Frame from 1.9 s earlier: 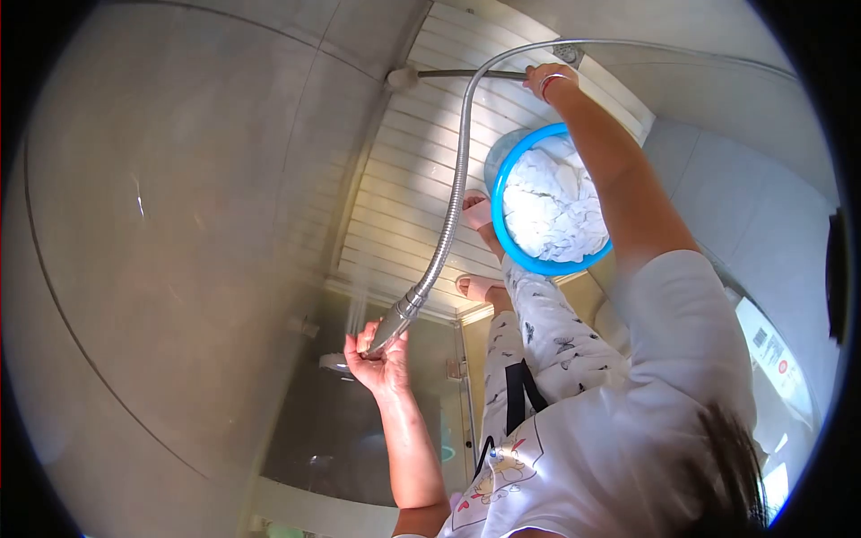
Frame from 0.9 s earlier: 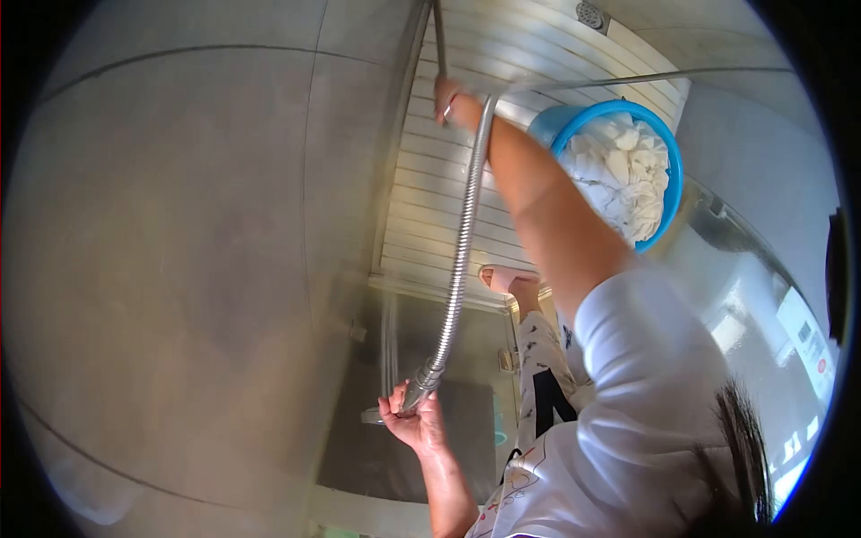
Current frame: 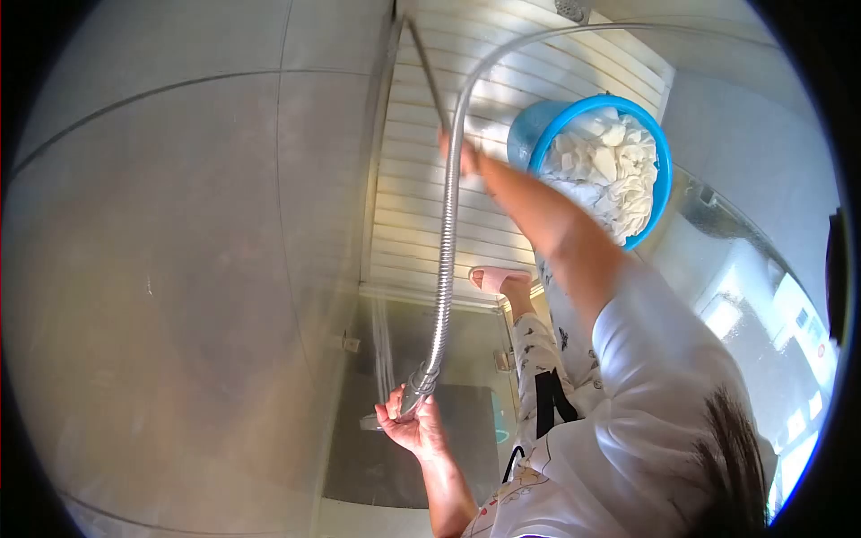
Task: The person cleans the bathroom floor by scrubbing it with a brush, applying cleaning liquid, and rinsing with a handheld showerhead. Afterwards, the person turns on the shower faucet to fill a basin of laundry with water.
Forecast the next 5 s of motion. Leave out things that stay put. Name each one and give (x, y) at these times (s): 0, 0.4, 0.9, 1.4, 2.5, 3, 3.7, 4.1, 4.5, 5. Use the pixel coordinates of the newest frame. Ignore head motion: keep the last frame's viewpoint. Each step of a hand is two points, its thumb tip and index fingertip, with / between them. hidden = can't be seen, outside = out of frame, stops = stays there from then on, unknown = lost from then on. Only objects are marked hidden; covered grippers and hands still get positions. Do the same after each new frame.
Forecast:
chrome handheld showerhead: (401, 409) (400, 416) (402, 415) (404, 413) (398, 416) (356, 408) (356, 353) (376, 346) (370, 330) (367, 327)
long-handled scrub brush: (432, 87) (429, 127) (454, 176) (489, 16) (427, 163) (423, 142) (416, 124) (439, 32) (435, 116) (427, 119)
left hand: (377, 407)/(393, 421) (379, 410)/(396, 424) (378, 407)/(394, 422) (376, 408)/(398, 425) (378, 414)/(392, 430) (334, 401)/(344, 415) (333, 342)/(346, 362) (349, 338)/(362, 358) (345, 310)/(353, 339) (340, 309)/(352, 333)
right hand: (440, 158)/(442, 158) (446, 175)/(450, 197) (468, 249)/(479, 254) (525, 48)/(529, 63) (435, 217)/(434, 239) (422, 194)/(423, 195) (414, 182)/(421, 196) (424, 80)/(432, 93) (439, 178)/(439, 189) (432, 186)/(438, 188)

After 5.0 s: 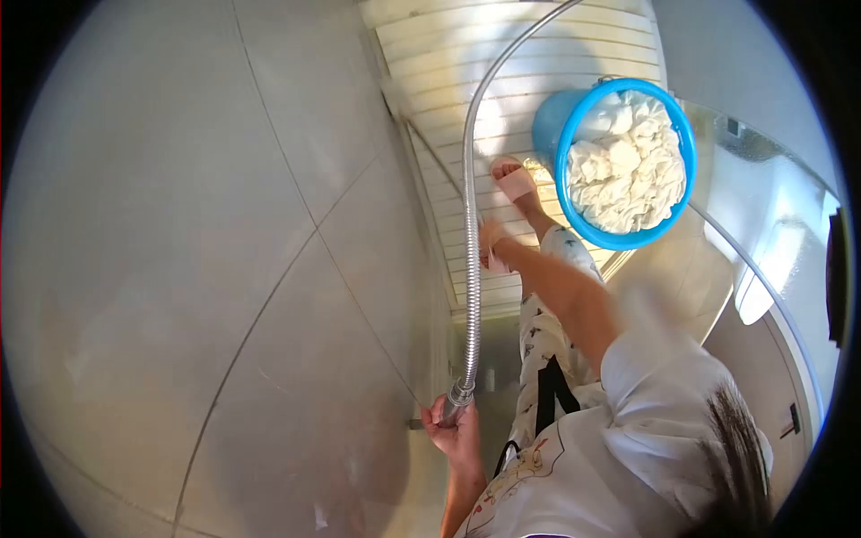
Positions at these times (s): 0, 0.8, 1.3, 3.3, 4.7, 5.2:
chrome handheld showerhead: (444, 413) (467, 440) (476, 448) (468, 400) (496, 397) (483, 401)
long-handled scrub brush: (441, 168) (524, 88) (479, 113) (740, 171) (698, 165) (678, 89)
left hand: (423, 407)/(435, 420) (439, 436)/(453, 445) (444, 446)/(463, 458) (446, 396)/(450, 400) (476, 388)/(483, 400) (464, 396)/(471, 404)
right hand: (472, 231)/(478, 229) (520, 143)/(526, 148) (534, 154)/(528, 145) (741, 239)/(746, 231) (693, 261)/(696, 253) (697, 185)/(699, 179)

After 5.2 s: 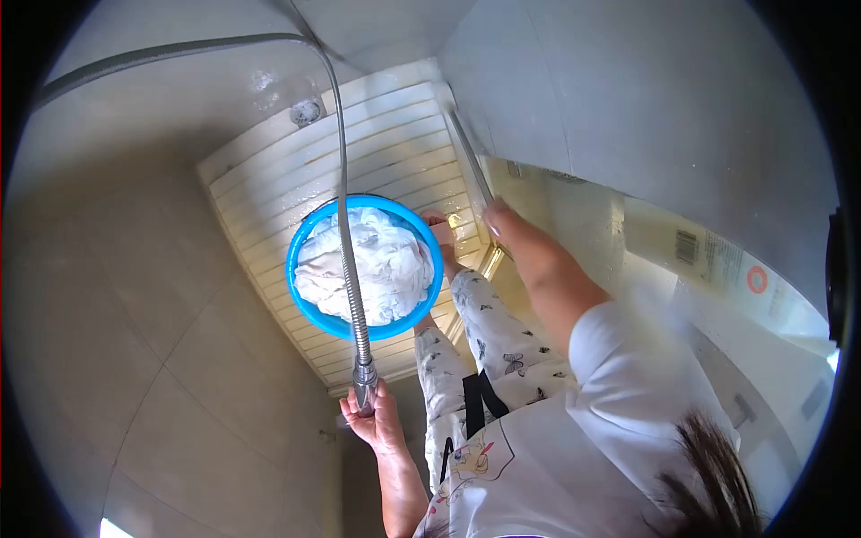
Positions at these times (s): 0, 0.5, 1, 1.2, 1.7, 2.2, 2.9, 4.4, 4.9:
chrome handheld showerhead: (362, 401) (376, 395) (359, 415) (349, 414) (356, 409) (349, 414) (348, 420) (339, 434) (346, 436)
long-handled scrub brush: (472, 161) (463, 165) (372, 119) (378, 116) (337, 123) (428, 108) (464, 116) (265, 114) (333, 121)
left hand: (342, 399)/(351, 410) (356, 386)/(367, 399) (337, 410)/(350, 423) (329, 412)/(342, 423) (335, 408)/(351, 417) (328, 419)/(342, 424) (327, 426)/(344, 432) (323, 439)/(330, 441) (326, 443)/(340, 447)
right hand: (498, 227)/(498, 222) (472, 216)/(479, 211) (407, 131)/(415, 127) (428, 139)/(433, 138) (377, 136)/(390, 131) (482, 124)/(493, 115) (497, 147)/(506, 141) (325, 106)/(308, 96) (397, 130)/(386, 118)

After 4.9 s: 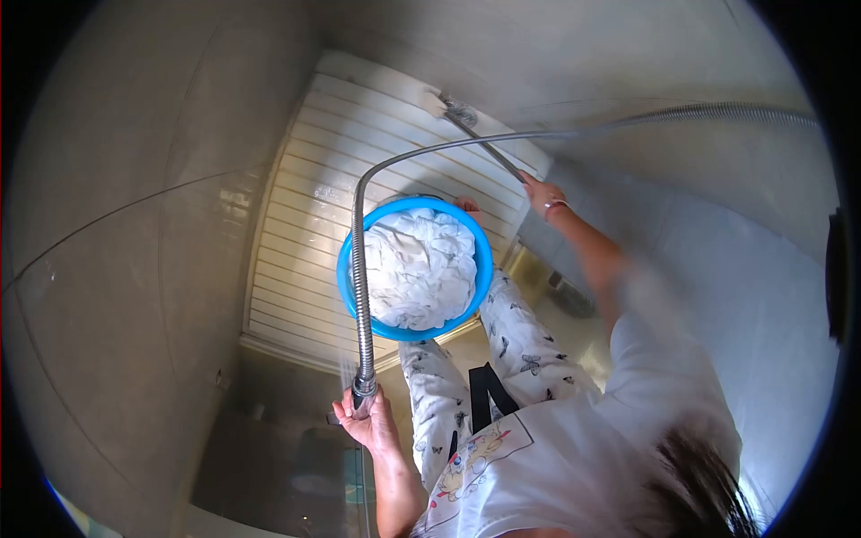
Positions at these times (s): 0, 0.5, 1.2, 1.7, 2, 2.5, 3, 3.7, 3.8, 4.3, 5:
chrome handheld showerhead: (359, 403) (350, 410) (359, 437) (517, 296) (528, 303) (505, 302) (519, 323) (473, 372) (475, 380) (510, 461) (538, 484)
long-handled scrub brush: (486, 145) (451, 138) (501, 280) (509, 299) (530, 319) (503, 364) (502, 402) (492, 422) (483, 428) (452, 466) (447, 464)
left hand: (334, 402)/(345, 412) (329, 407)/(341, 419) (361, 414)/(362, 433) (519, 322)/(505, 321) (522, 327)/(512, 322) (496, 325)/(492, 321) (508, 343)/(505, 338) (456, 390)/(451, 387) (456, 398)/(452, 395) (502, 467)/(508, 456) (526, 493)/(530, 490)
right hand: (527, 188)/(523, 173) (488, 177)/(480, 158) (512, 306)/(512, 299) (512, 324)/(510, 317) (531, 345)/(527, 338) (494, 403)/(492, 397) (487, 449)/(492, 435) (476, 456)/(476, 449) (464, 461)/(468, 450) (435, 475)/(431, 474) (432, 473)/(429, 472)

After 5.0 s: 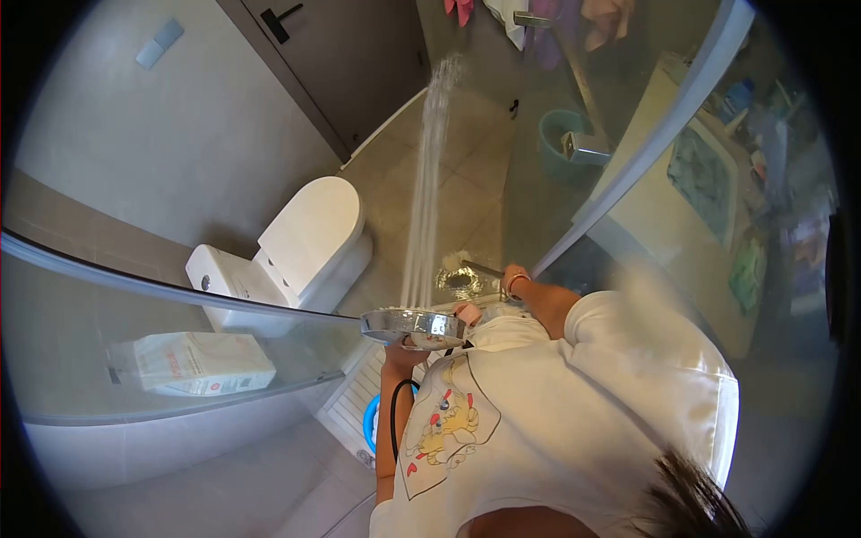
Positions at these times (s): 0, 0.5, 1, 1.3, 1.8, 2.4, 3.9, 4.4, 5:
chrome handheld showerhead: (412, 334) (409, 319) (416, 320) (423, 311) (418, 309) (423, 309) (425, 301) (426, 300) (438, 321)
left hand: (434, 340)/(427, 326) (444, 322)/(428, 314) (449, 329)/(439, 315) (456, 332)/(449, 318) (448, 329)/(435, 311) (450, 324)/(439, 311) (450, 316)/(441, 306) (451, 315)/(441, 302) (458, 334)/(442, 313)

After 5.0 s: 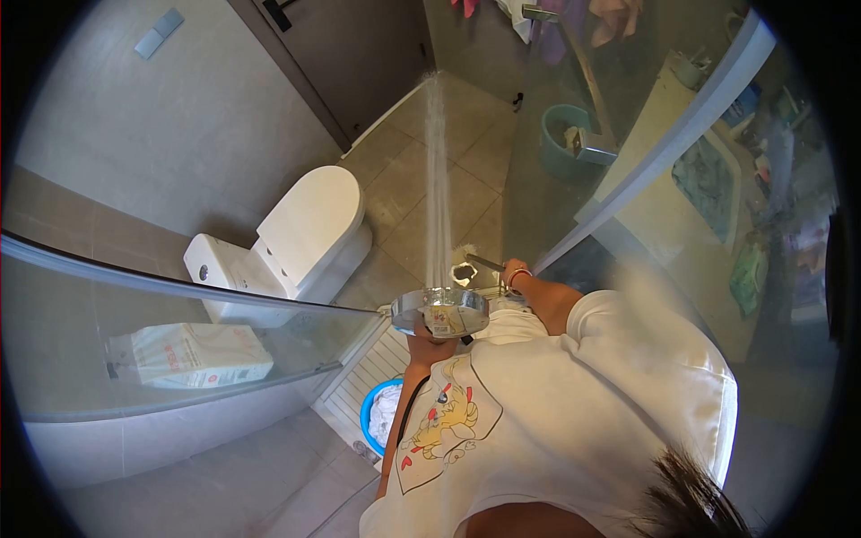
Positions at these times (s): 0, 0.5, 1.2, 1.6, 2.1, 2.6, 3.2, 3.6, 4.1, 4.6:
chrome handheld showerhead: (439, 317) (439, 318) (366, 333) (338, 363) (385, 330) (382, 301) (393, 297) (389, 296) (439, 321) (433, 344)
left hand: (459, 332)/(443, 310) (457, 333)/(444, 312) (397, 337)/(382, 328) (376, 364)/(356, 348) (413, 338)/(403, 336) (405, 320)/(387, 308) (416, 318)/(392, 300) (412, 320)/(393, 306) (464, 338)/(449, 315) (458, 366)/(452, 348)

